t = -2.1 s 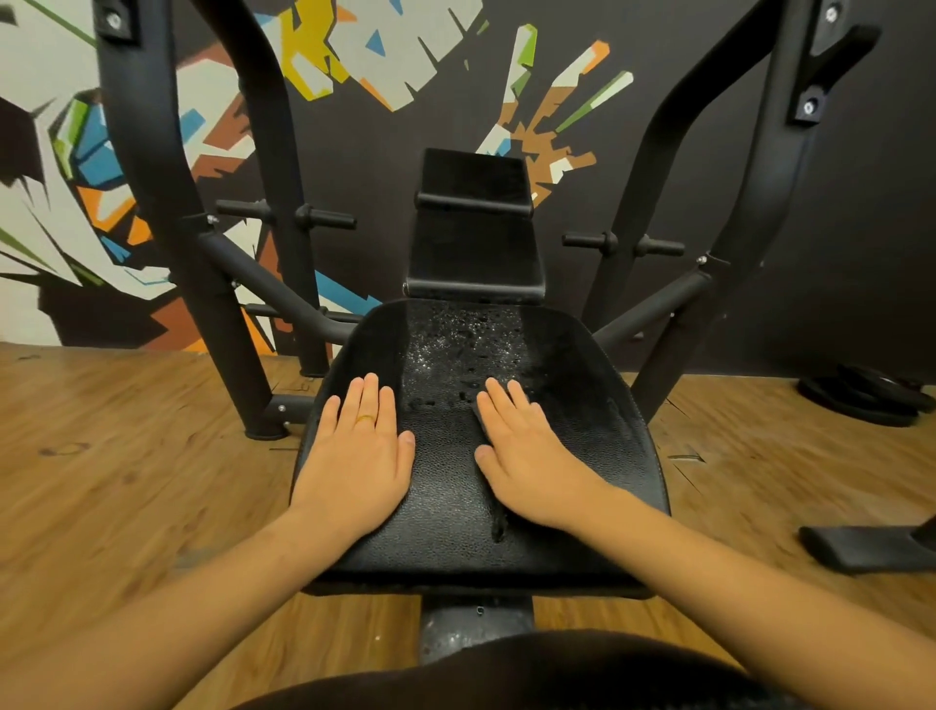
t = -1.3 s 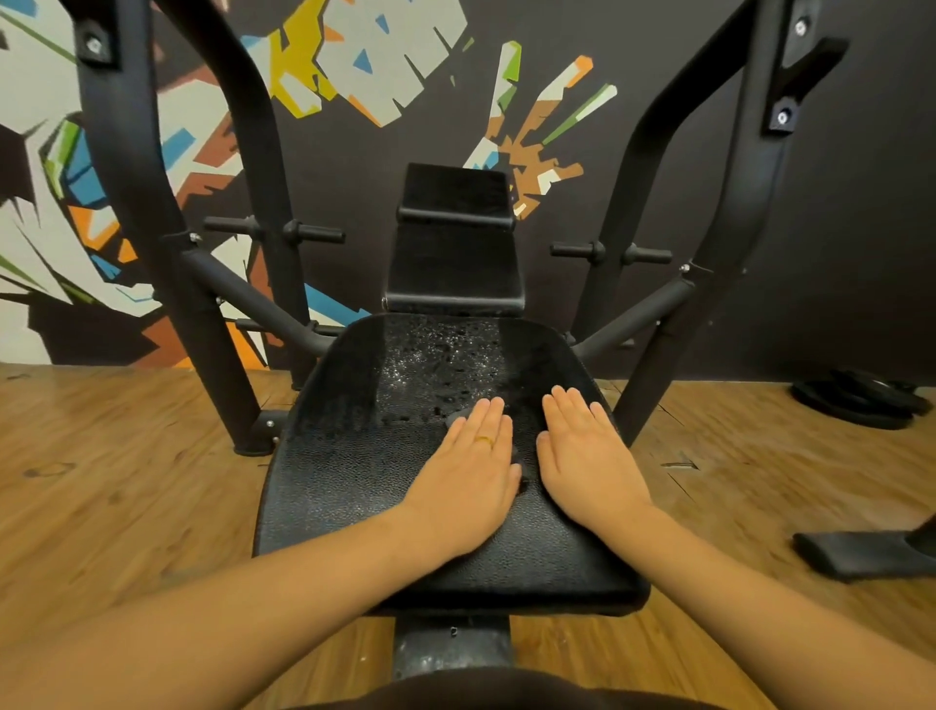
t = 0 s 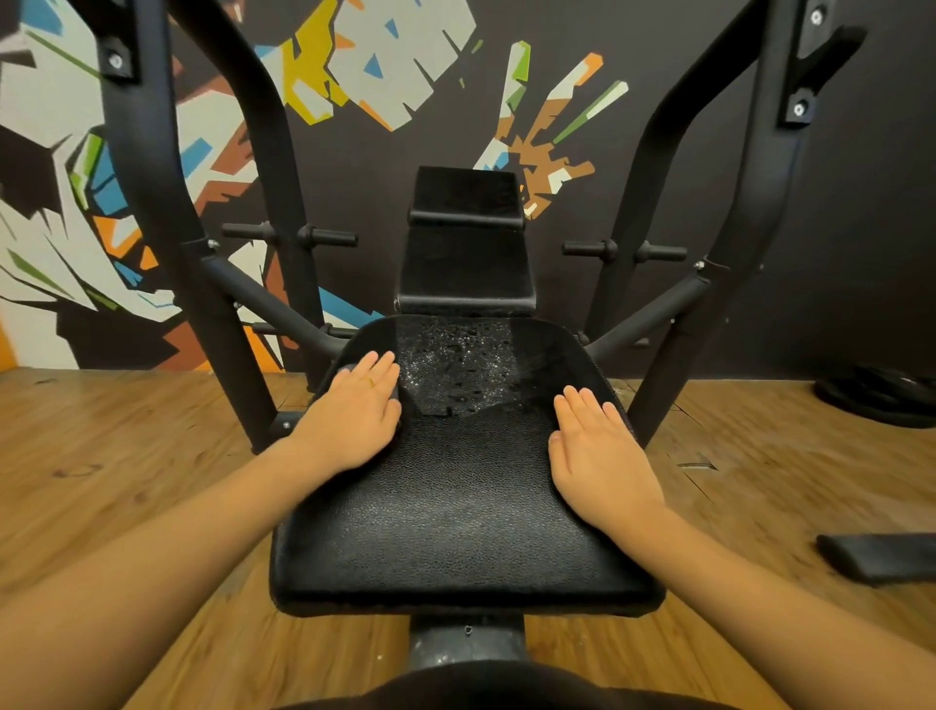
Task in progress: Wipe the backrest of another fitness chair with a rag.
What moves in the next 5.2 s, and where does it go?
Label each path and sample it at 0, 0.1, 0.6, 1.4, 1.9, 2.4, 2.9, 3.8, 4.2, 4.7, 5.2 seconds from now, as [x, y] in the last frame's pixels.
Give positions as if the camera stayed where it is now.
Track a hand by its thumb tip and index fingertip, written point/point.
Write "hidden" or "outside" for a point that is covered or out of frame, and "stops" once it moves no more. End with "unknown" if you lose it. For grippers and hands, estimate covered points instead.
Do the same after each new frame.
dark gray rag with purple patch: [351, 375] [367, 382] [353, 349] hidden hidden hidden [360, 389] [383, 400] [371, 407] [441, 414] [408, 401]
left hand: [398, 392]/[393, 355] [393, 402]/[389, 356] [393, 373]/[394, 338] [396, 365]/[394, 332] [396, 366]/[400, 334] [401, 343]/[402, 318] [399, 422]/[405, 379] [427, 425]/[430, 385] [418, 440]/[419, 397] [482, 455]/[483, 401] [446, 437]/[453, 389]

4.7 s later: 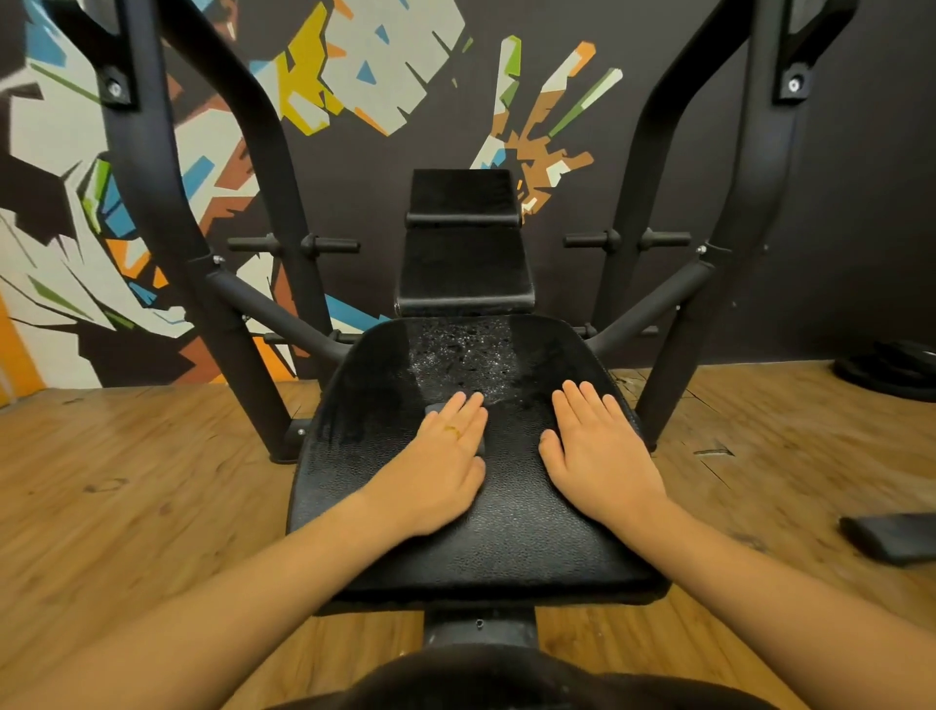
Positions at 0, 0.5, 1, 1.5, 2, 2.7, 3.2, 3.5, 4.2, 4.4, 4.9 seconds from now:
dark gray rag with purple patch: [442, 414] [409, 403] [491, 425] [453, 470] [529, 475] [540, 459] [523, 419] [523, 391] [514, 370] [516, 374] [539, 472]
left hand: [483, 452]/[483, 400] [448, 437]/[452, 389] [473, 427]/[462, 379] [430, 442]/[414, 396] [432, 443]/[416, 395] [429, 443]/[416, 393] [425, 425]/[389, 374] stops
right hand: [547, 430]/[559, 391] [544, 429]/[556, 390] [547, 430]/[558, 398] [453, 430]/[456, 398] [524, 428]/[518, 383] [520, 401]/[521, 360] [510, 372]/[514, 340] [507, 343]/[511, 317] [505, 333]/[510, 322] [506, 332]/[511, 328] [512, 409]/[507, 372]

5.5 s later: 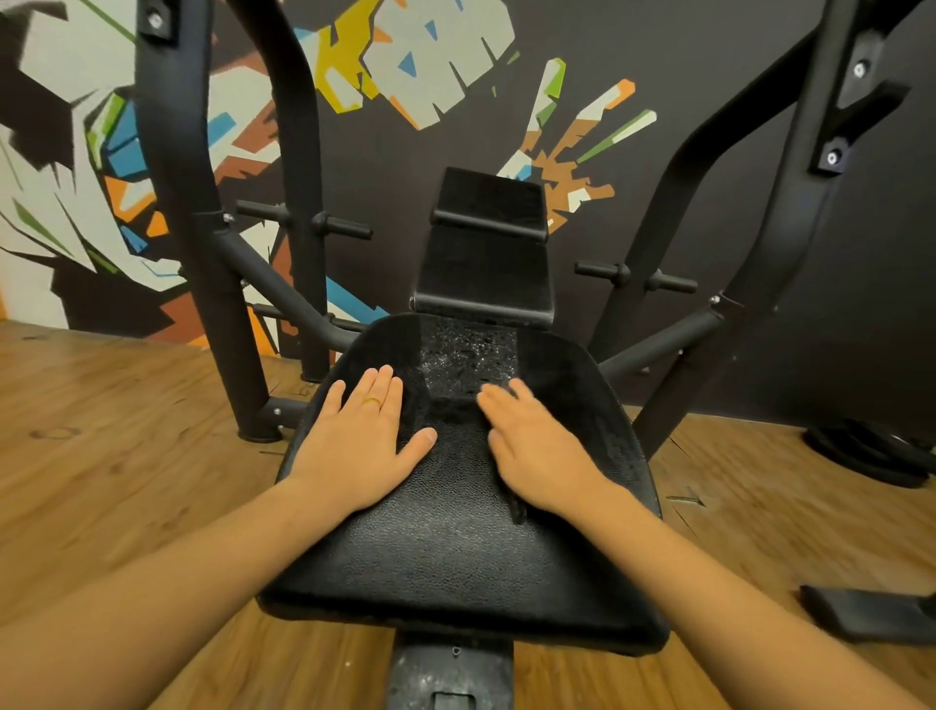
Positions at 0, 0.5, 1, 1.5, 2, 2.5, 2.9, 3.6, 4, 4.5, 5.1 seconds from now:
dark gray rag with purple patch: [512, 492] [531, 466] [554, 442] [516, 476] [488, 500] [478, 463] [462, 508] [430, 444] [406, 379] [473, 474] [484, 474]
left hand: [431, 426]/[398, 370] [432, 426]/[399, 370] [427, 447]/[400, 374] [428, 459]/[401, 380] [422, 480]/[399, 384] [425, 481]/[399, 386] [418, 470]/[377, 391] stops
right hand: [495, 430]/[483, 396] [519, 412]/[508, 381] [546, 405]/[536, 385] [504, 429]/[486, 386] [460, 446]/[439, 402] [474, 451]/[432, 407] [440, 442]/[421, 395] [416, 391]/[409, 374] [404, 335]/[405, 330] [466, 417]/[453, 378] [485, 414]/[474, 393]

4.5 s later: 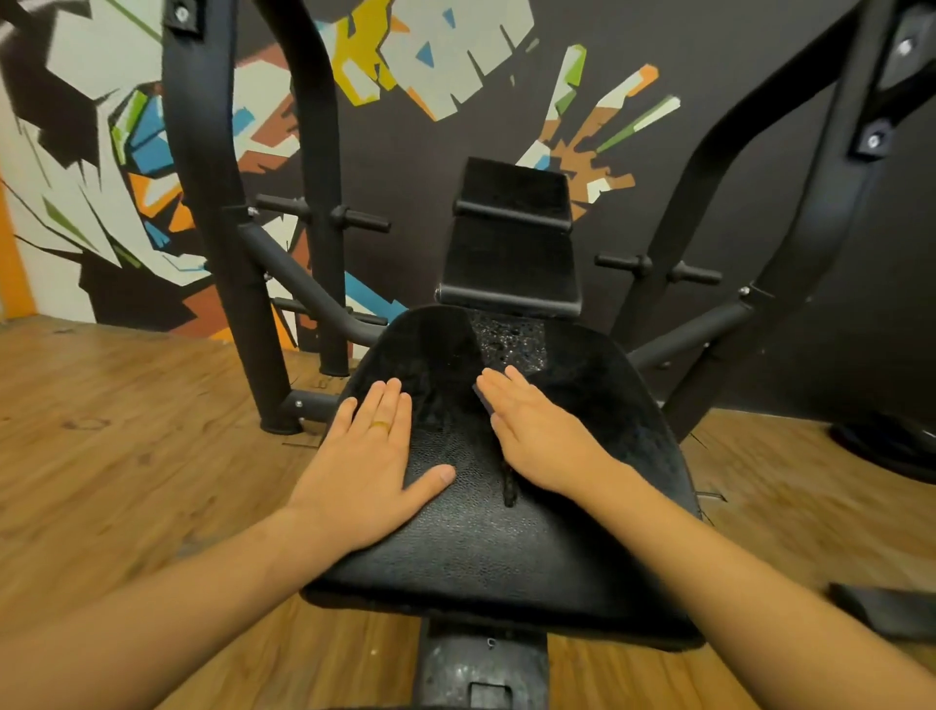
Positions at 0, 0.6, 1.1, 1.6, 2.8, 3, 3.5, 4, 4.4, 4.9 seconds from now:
dark gray rag with purple patch: [505, 466] [516, 466] [557, 423] [564, 439] [537, 378] [536, 394] [500, 486] [532, 435] [515, 442] [523, 473]
right hand: [498, 409]/[483, 370] [517, 406]/[505, 385] [546, 369]/[550, 351] [552, 386]/[551, 360] [537, 335]/[543, 341] [534, 354]/[536, 344] [474, 418]/[468, 378] [544, 383]/[545, 385] [521, 396]/[510, 387] [497, 409]/[479, 366]

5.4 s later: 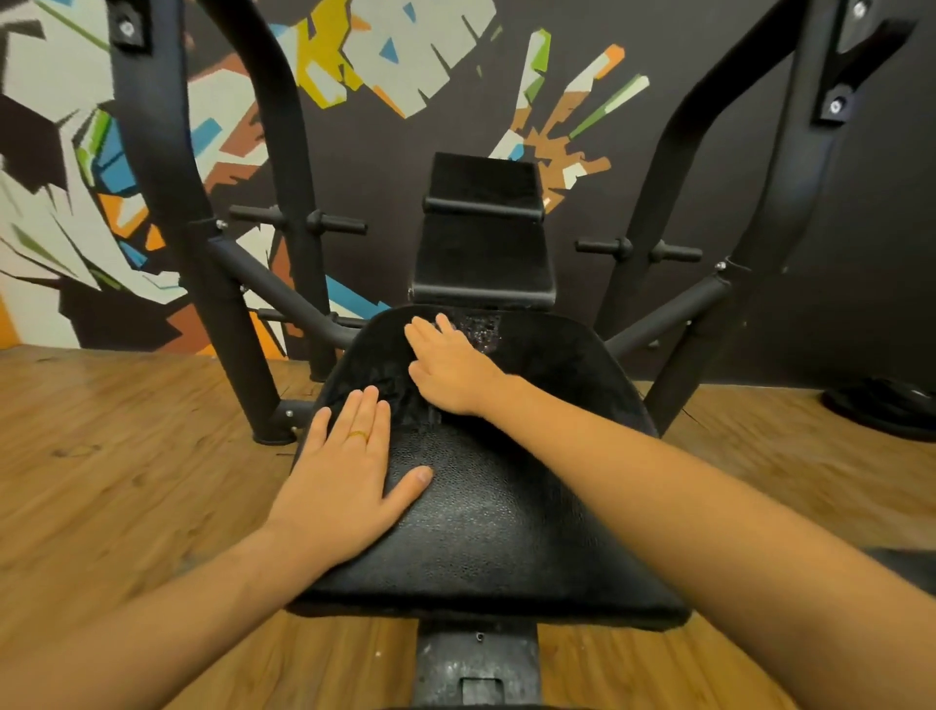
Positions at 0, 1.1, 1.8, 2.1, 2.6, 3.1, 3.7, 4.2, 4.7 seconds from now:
dark gray rag with purple patch: [433, 410] [500, 415] [480, 442] [492, 408] [503, 399] [507, 395] [511, 405] [497, 403] [495, 412]
right hand: [420, 366]/[419, 343] [505, 365]/[510, 362] [464, 388]/[456, 366] [487, 363]/[481, 348] [496, 356]/[491, 335] [503, 351]/[503, 335] [501, 358]/[496, 334] [489, 357]/[491, 327] [495, 363]/[496, 341]

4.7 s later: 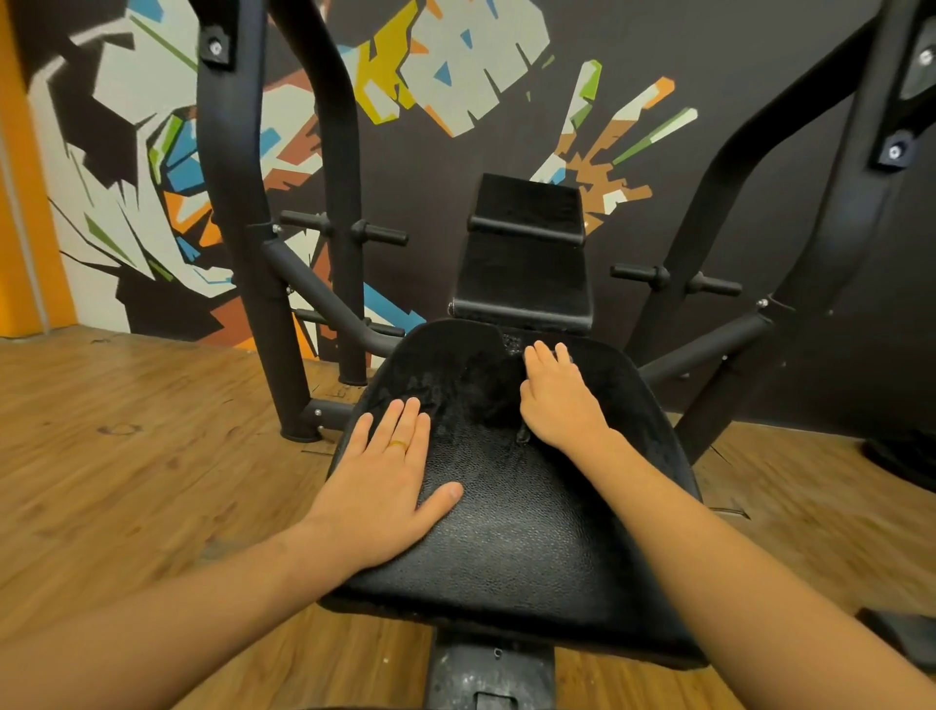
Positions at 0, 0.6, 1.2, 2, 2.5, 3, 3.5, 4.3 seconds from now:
dark gray rag with purple patch: [525, 430] [509, 402] [484, 393] [553, 416] [560, 407] [579, 399] [601, 346] [632, 435]
left hand: [459, 479]/[428, 404] [458, 481]/[426, 407] [461, 433]/[432, 368] [454, 422]/[433, 369] [452, 425]/[430, 371] [454, 413]/[432, 369] stops
right hand: [529, 382]/[531, 360] [522, 357]/[524, 347] [476, 344]/[477, 320] [556, 364]/[560, 332] [564, 361]/[562, 330] [583, 361]/[579, 325] [608, 358]/[608, 336] [647, 450]/[641, 405]

